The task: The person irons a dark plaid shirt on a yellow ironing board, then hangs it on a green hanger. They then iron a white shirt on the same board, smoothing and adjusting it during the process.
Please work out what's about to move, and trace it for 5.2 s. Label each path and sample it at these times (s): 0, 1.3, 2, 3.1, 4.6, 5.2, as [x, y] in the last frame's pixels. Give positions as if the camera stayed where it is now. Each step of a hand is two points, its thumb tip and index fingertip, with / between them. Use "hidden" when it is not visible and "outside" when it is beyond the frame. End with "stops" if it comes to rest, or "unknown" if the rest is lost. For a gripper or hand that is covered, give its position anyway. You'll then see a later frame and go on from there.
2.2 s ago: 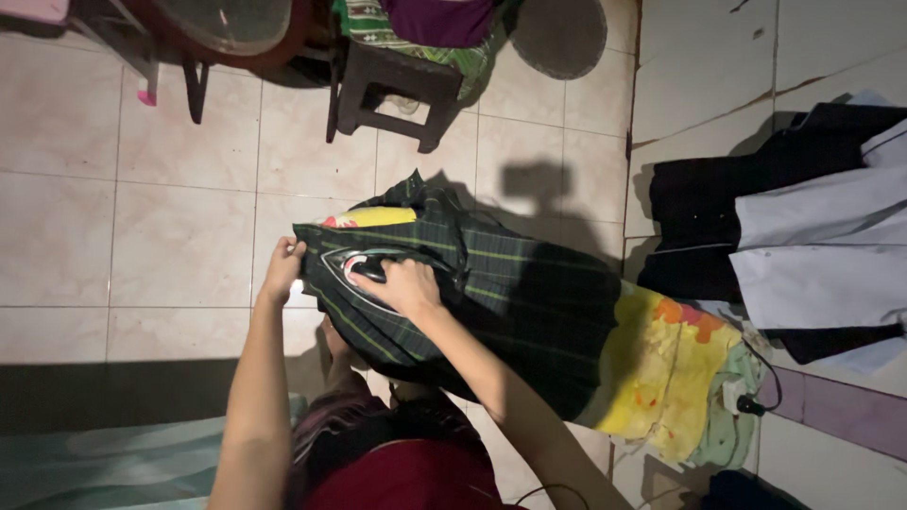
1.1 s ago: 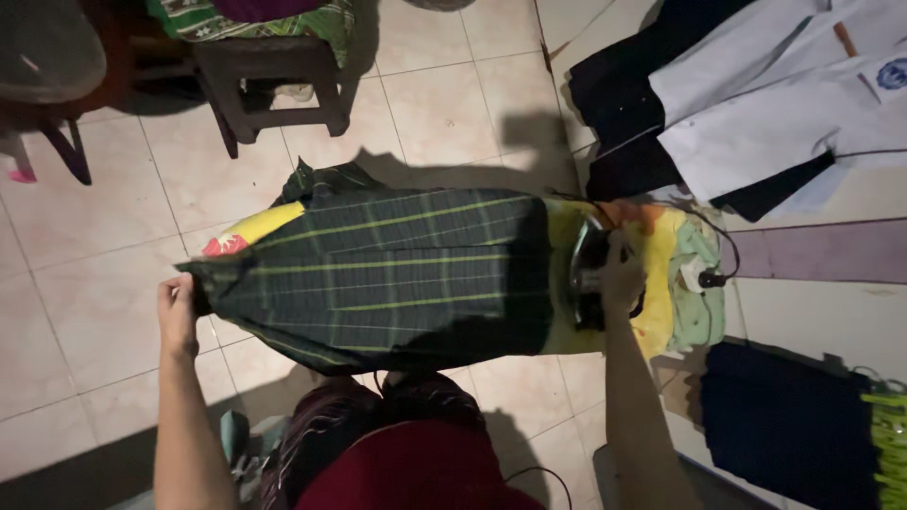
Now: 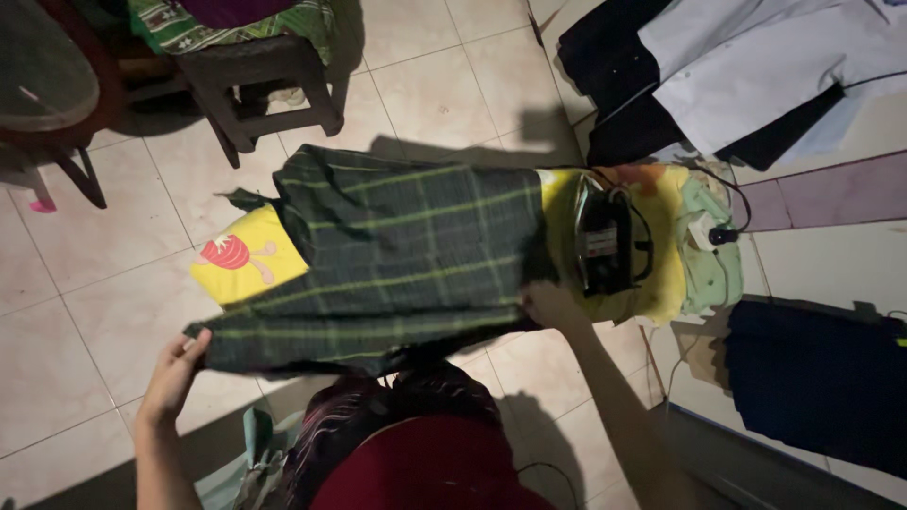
dark green plaid garment: [397, 262] [386, 263] [369, 265] [364, 259] [373, 265] [374, 267]
black clothes iron: [607, 241] [600, 235] [511, 241] [378, 259] [360, 258] [520, 263]
left hand: [209, 333]/[217, 339] [188, 311]/[196, 305] [160, 294]/[170, 291] [161, 292]/[168, 292] [171, 300]/[167, 298] [170, 302]/[166, 302]
right hand: [523, 306]/[524, 300] [593, 272]/[624, 266] [517, 227]/[520, 224] [349, 284]/[378, 264] [310, 267]/[360, 268] [503, 276]/[511, 264]

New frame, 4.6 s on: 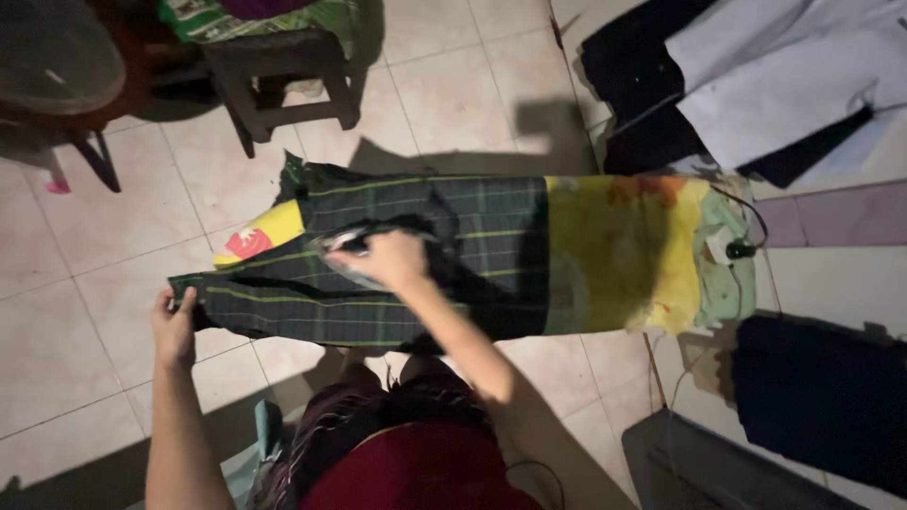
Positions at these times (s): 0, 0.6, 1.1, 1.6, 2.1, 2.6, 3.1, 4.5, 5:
dark green plaid garment: [390, 262] [390, 264] [386, 263] [407, 268] [381, 264] [213, 308] outside outside [271, 456]
black clothes iron: [380, 255] [538, 268] [465, 263] [360, 270] [540, 241] [597, 241] outside stops
left hand: [192, 286]/[188, 284] [191, 288]/[187, 288] [190, 291]/[185, 289] [195, 286]/[188, 285] [184, 288]/[179, 288] outside outside [155, 508]/[118, 506] [247, 476]/[233, 466]
right hand: [331, 261]/[379, 264] [521, 280]/[529, 269] [440, 288]/[467, 268] [304, 288]/[344, 272] [542, 206]/[557, 222] [616, 173]/[659, 177] [356, 86]/[347, 72] [164, 485]/[126, 490] [209, 372]/[147, 397]

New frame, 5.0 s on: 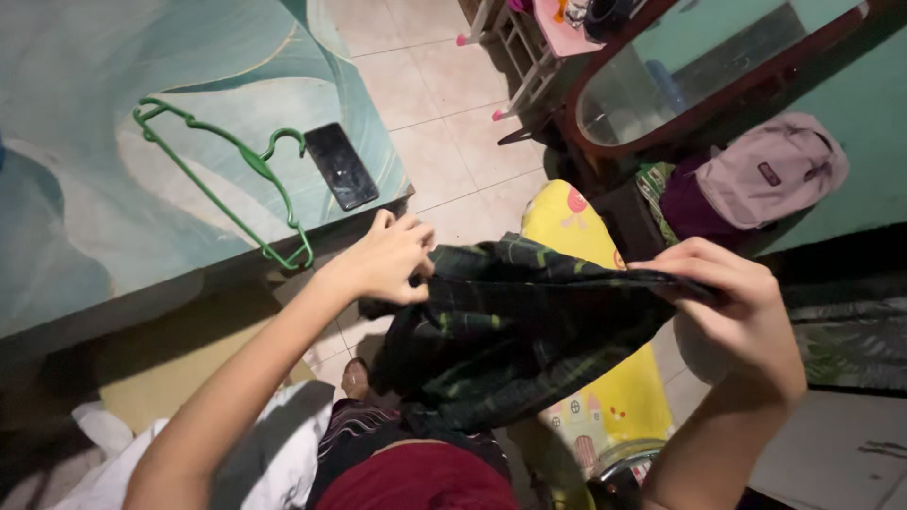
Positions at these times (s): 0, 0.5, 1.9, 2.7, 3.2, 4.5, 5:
dark green plaid garment: [510, 326] [519, 320] [457, 276] [445, 182] [467, 225] [424, 289] [414, 268]
green plastic hanger: [234, 177] [234, 177] [234, 177] [234, 177] [234, 177] [234, 177] [260, 102]
left hand: [421, 299]/[418, 284] [410, 368]/[435, 355] [320, 212]/[328, 171] outside/[303, 4] [520, 231]/[513, 85] [316, 157]/[311, 156] [327, 164]/[320, 168]
right hand: [672, 297]/[651, 267] [717, 296]/[696, 252] [654, 198]/[653, 174] [666, 89]/[634, 65] [523, 123]/[500, 82] [464, 266]/[477, 266] [451, 293]/[465, 289]

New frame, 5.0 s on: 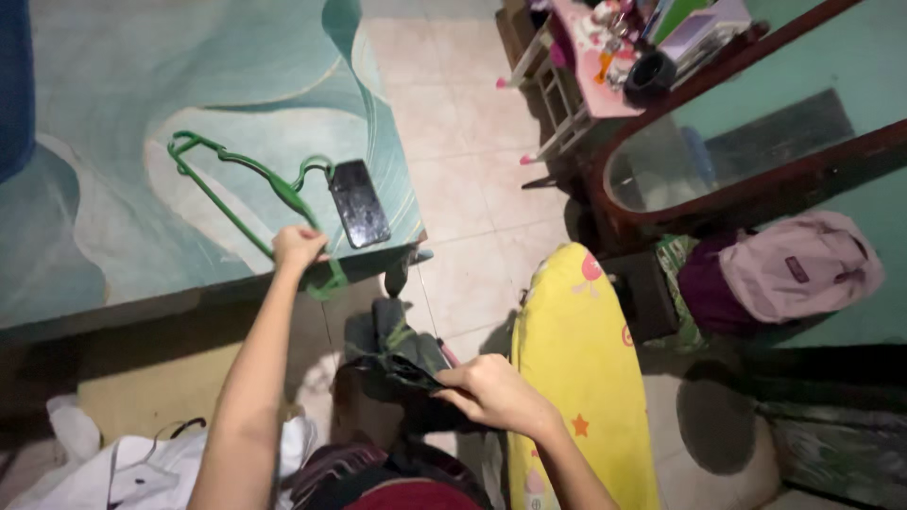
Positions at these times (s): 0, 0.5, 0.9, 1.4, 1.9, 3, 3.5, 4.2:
dark green plaid garment: [404, 368] [380, 420] [421, 423] [415, 506] outside [322, 446] [310, 459] [335, 471]
green plastic hanger: [262, 205] [324, 445] outside outside outside outside outside outside
left hand: [327, 237]/[320, 240] [429, 358]/[422, 352] outside outside/[422, 495] outside [246, 434]/[298, 395] [265, 476]/[293, 442] [278, 376]/[308, 335]
right hand: [440, 397]/[454, 392] [452, 413]/[435, 397] [489, 429]/[468, 409] [470, 485]/[443, 479] outside [467, 429]/[438, 426] [479, 460]/[437, 457] outside

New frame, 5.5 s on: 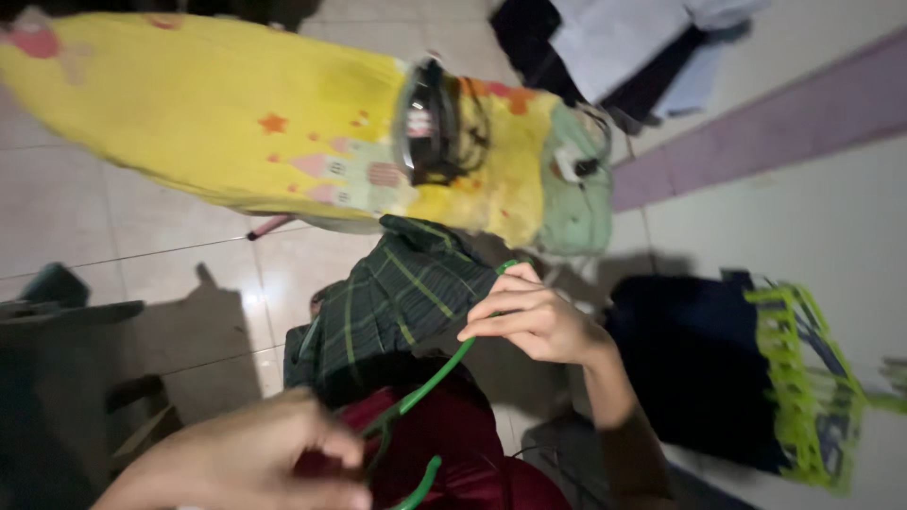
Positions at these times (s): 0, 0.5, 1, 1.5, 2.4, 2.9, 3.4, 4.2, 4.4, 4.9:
dark green plaid garment: [397, 305] [603, 366] [697, 386] [742, 388] outside [872, 285] [896, 289] [834, 288] [838, 285] [771, 279]
green plastic hanger: [404, 404] [565, 414] [642, 395] [702, 389] outside outside outside [898, 262] [892, 257] [856, 233]
left hand: [356, 502]/[341, 494] [565, 499]/[598, 505] [657, 422]/[701, 419] [750, 396]/[766, 398] [893, 109]/outside [813, 182]/[791, 201] [833, 206]/[799, 207] [830, 211]/[819, 213] [813, 203]/[797, 177] [735, 300]/[734, 302]
right hand: [493, 336]/[466, 339] [617, 408]/[603, 396] [692, 399]/[692, 391] [740, 394]/[739, 384] outside outside outside [875, 338]/[892, 350] [877, 325]/[905, 326] [800, 312]/[784, 295]

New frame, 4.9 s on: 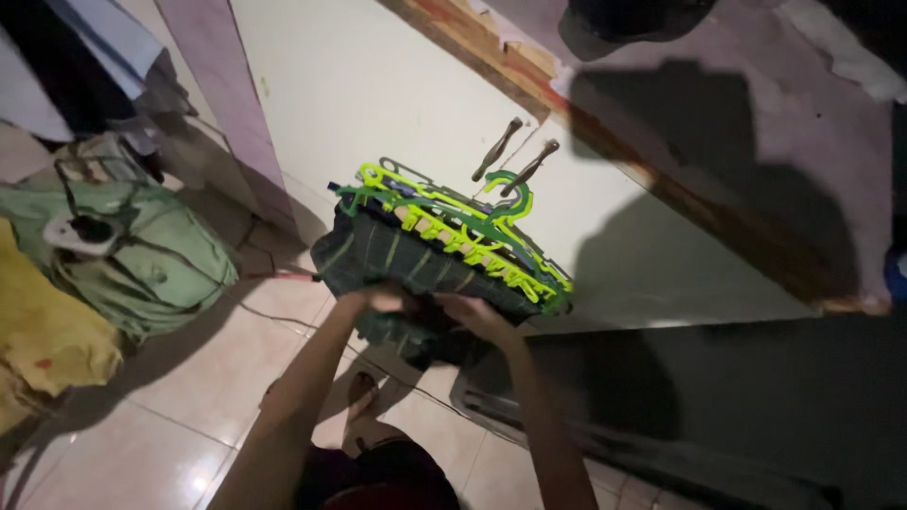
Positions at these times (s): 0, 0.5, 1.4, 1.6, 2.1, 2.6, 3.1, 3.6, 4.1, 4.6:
dark green plaid garment: [418, 290] [365, 289] hidden hidden hidden hidden hidden hidden hidden hidden
left hand: [416, 313]/[422, 311] [303, 376]/[317, 368] outside outside unknown
right hand: [448, 313]/[437, 299] [333, 386]/[319, 389] outside outside unknown

